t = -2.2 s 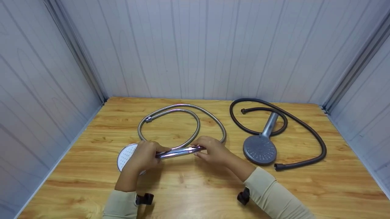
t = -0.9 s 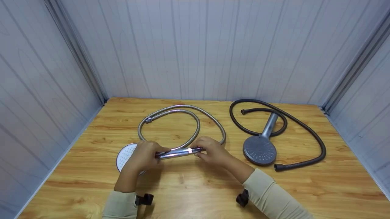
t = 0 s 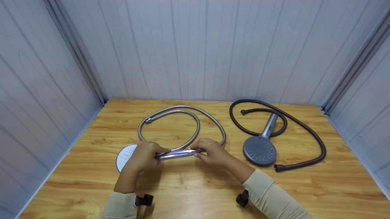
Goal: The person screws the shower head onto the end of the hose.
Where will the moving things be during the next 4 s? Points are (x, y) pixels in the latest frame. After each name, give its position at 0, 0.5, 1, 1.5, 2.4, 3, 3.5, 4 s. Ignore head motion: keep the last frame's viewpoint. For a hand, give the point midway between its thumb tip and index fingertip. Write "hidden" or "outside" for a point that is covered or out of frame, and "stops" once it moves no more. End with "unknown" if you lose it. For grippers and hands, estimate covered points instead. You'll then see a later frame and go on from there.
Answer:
left hand: (162, 154) (162, 153) (162, 152) (162, 151) (160, 154) (159, 156) (155, 157) (152, 157)
right hand: (190, 151) (191, 151) (191, 151) (190, 152) (192, 152) (190, 153) (186, 156) (183, 157)

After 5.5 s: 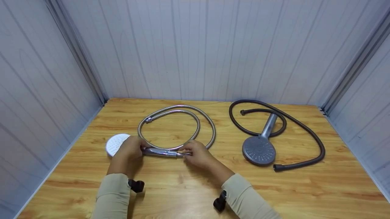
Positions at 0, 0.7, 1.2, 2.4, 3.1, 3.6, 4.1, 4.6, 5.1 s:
left hand: (142, 149) (144, 146) (152, 144) (175, 150) (188, 150) (199, 153) (202, 154) (207, 154) (213, 154)
right hand: (180, 152) (186, 151) (191, 151) (203, 152) (210, 154) (219, 155) (228, 154) (233, 154) (239, 154)

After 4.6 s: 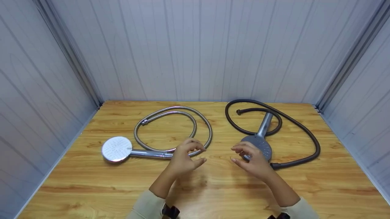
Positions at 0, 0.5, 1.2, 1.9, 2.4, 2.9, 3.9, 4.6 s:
left hand: (204, 155) (210, 155) (217, 153) (224, 155) (227, 155) (234, 154) (249, 152) (256, 149)
right hand: (229, 154) (236, 154) (247, 156) (257, 154) (264, 151) (277, 147) (282, 153) (281, 158)

